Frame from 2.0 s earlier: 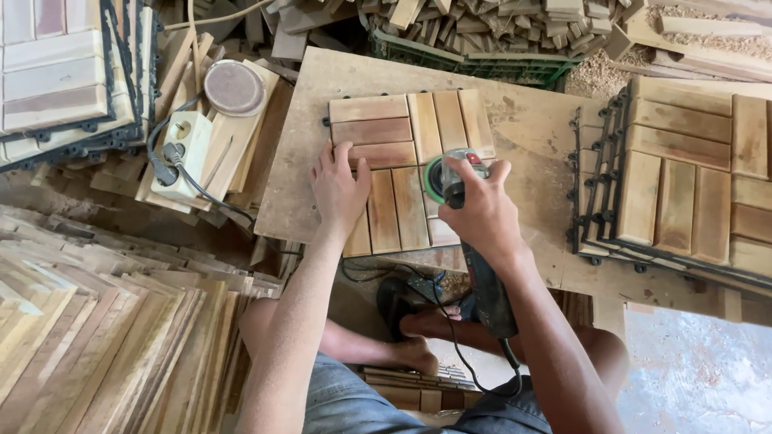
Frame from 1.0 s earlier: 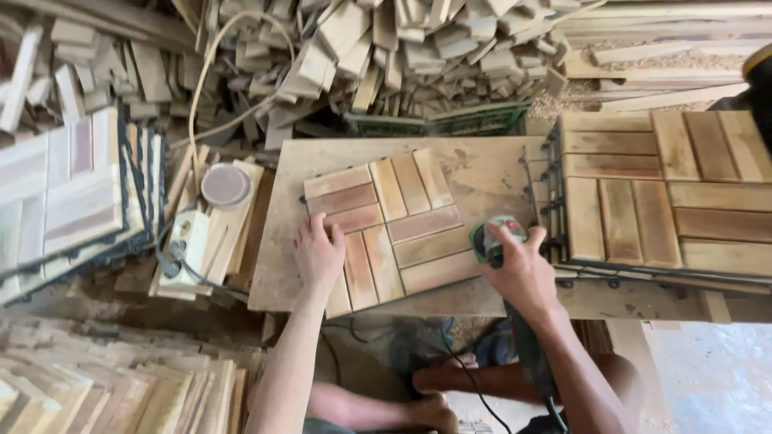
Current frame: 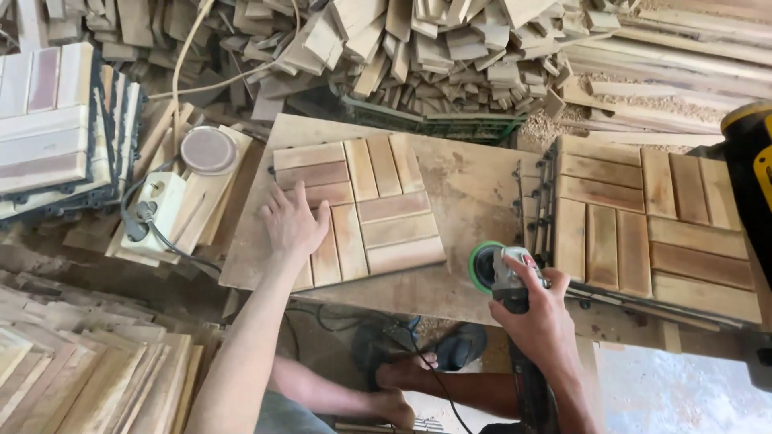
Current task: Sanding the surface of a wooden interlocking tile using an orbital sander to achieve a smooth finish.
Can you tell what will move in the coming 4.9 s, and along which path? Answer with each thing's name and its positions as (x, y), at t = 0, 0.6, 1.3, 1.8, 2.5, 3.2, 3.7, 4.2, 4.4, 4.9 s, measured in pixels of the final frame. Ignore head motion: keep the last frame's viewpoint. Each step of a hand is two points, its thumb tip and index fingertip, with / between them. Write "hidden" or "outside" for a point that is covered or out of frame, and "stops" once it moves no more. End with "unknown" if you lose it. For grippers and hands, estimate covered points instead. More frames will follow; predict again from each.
wooden interlocking deck tile: (356, 205) (366, 301) (361, 247) (372, 234) stops
corded sander with green pad: (521, 335) (514, 372) (495, 390) (475, 365) (483, 342) (472, 344) (445, 348) (501, 333) (471, 344) (499, 336)
left hand: (323, 202)/(299, 185) (374, 293)/(363, 251) (329, 322)/(390, 308) (383, 325)/(357, 276) (349, 223)/(328, 195) stops
right hand: (493, 308)/(507, 260) (483, 340)/(494, 285) (462, 368)/(472, 305) (440, 339)/(447, 282) (450, 315)/(456, 266) (443, 315)/(444, 267) (413, 318)/(410, 271) (477, 297)/(484, 251) (446, 310)/(450, 267) (468, 300)/(478, 256)

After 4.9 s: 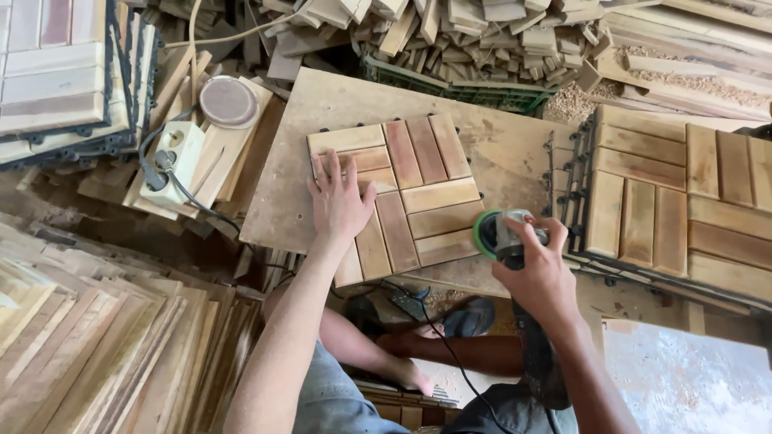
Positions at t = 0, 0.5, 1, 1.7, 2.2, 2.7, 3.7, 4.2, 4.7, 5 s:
wooden interlocking deck tile: (399, 193) (404, 187) (402, 184) (409, 168) (413, 166) stops
corded sander with green pad: (526, 306) (460, 302) (518, 295) (516, 283) (484, 281) (512, 272) (484, 273) (529, 267) (512, 270) (525, 265)
left hand: (372, 187)/(350, 159) (377, 167)/(361, 149) (367, 195)/(354, 167) (379, 178)/(357, 149) (383, 178)/(361, 152) (385, 166)/(361, 160) (387, 171)/(358, 152) stops
right hand: (496, 269)/(509, 225) (428, 275)/(428, 230) (492, 257)/(505, 216) (489, 250)/(499, 207) (449, 251)/(454, 206) (485, 238)/(496, 195) (452, 241)/(455, 198) (504, 229)/(515, 189) (486, 239)/(492, 197) (500, 227)/(512, 186)

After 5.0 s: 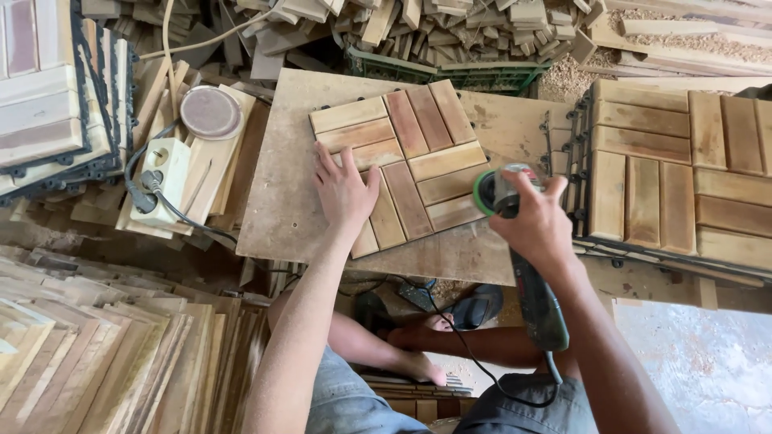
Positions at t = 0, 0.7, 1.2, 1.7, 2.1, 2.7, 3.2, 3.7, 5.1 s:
corded sander with green pad: (525, 259) (502, 269) (538, 258) (487, 270) (536, 252) (484, 275) (525, 260) (531, 260) (513, 263)
right hand: (497, 221)/(506, 178) (473, 237)/(476, 191) (510, 221)/(522, 177) (456, 238)/(455, 190) (512, 216)/(523, 172) (451, 243)/(449, 196) (502, 221)/(508, 177) (505, 224)/(512, 180) (483, 232)/(488, 188)

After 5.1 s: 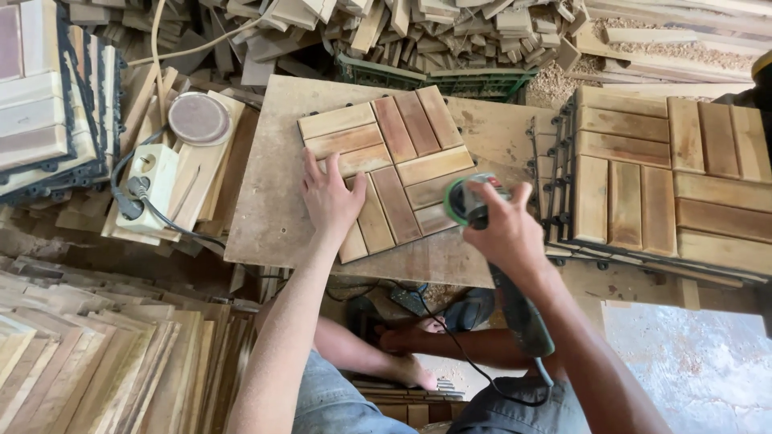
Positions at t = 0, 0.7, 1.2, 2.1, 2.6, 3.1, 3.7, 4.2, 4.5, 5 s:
corded sander with green pad: (501, 265) (465, 262) (506, 244) (491, 240) (469, 245) (463, 241) (498, 229) (451, 239) (449, 233) (487, 215)
right hand: (470, 235)/(475, 191) (433, 231)/(429, 185) (477, 210)/(484, 167) (464, 209)/(467, 165) (445, 217)/(444, 173) (435, 214)/(431, 167) (470, 196)/(476, 152) (418, 214)/(414, 166) (420, 205)/(415, 161) (462, 184)/(467, 140)

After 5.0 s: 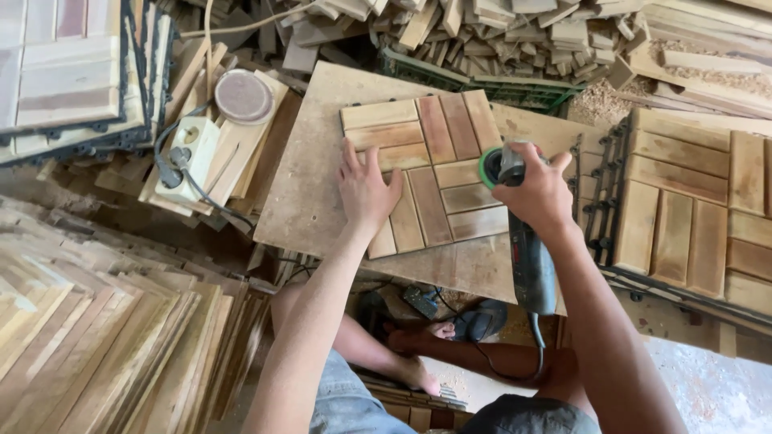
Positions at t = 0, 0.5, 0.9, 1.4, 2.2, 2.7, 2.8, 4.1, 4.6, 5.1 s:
corded sander with green pad: (522, 229) (480, 240) (509, 229) (498, 230) (501, 219) (514, 216) (503, 220) (528, 233) (529, 230) (518, 220)
right hand: (501, 194)/(512, 149) (449, 209)/(451, 160) (483, 195)/(492, 151) (471, 197)/(481, 152) (470, 184)/(481, 140) (490, 180)/(509, 139) (474, 184)/(491, 143) (505, 193)/(522, 152) (509, 190)/(526, 150) (494, 182)/(513, 141)

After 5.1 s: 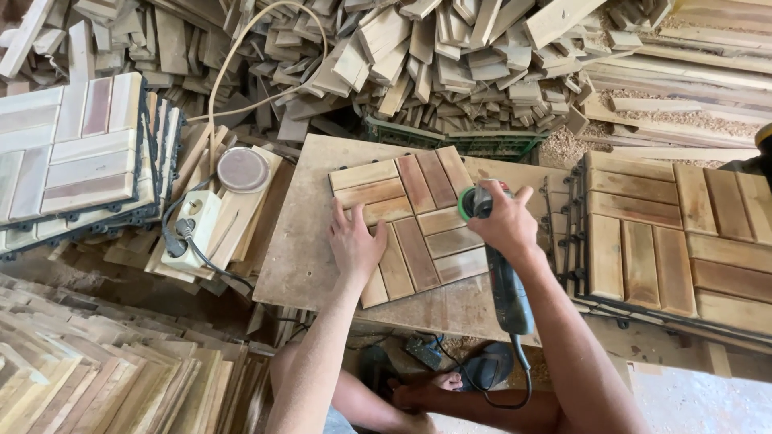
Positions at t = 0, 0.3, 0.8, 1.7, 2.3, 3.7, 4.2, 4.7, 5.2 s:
corded sander with green pad: (499, 258) (459, 272) (490, 260) (464, 285) (513, 279) (481, 309) (521, 295) (498, 306) (503, 308)
right hand: (472, 225)/(484, 188) (427, 244)/(431, 202) (461, 228)/(469, 191) (431, 253)/(431, 209) (487, 245)/(497, 205) (450, 276)/(446, 231) (493, 259)/(502, 218) (467, 273)/(468, 232) (475, 273)/(479, 232)

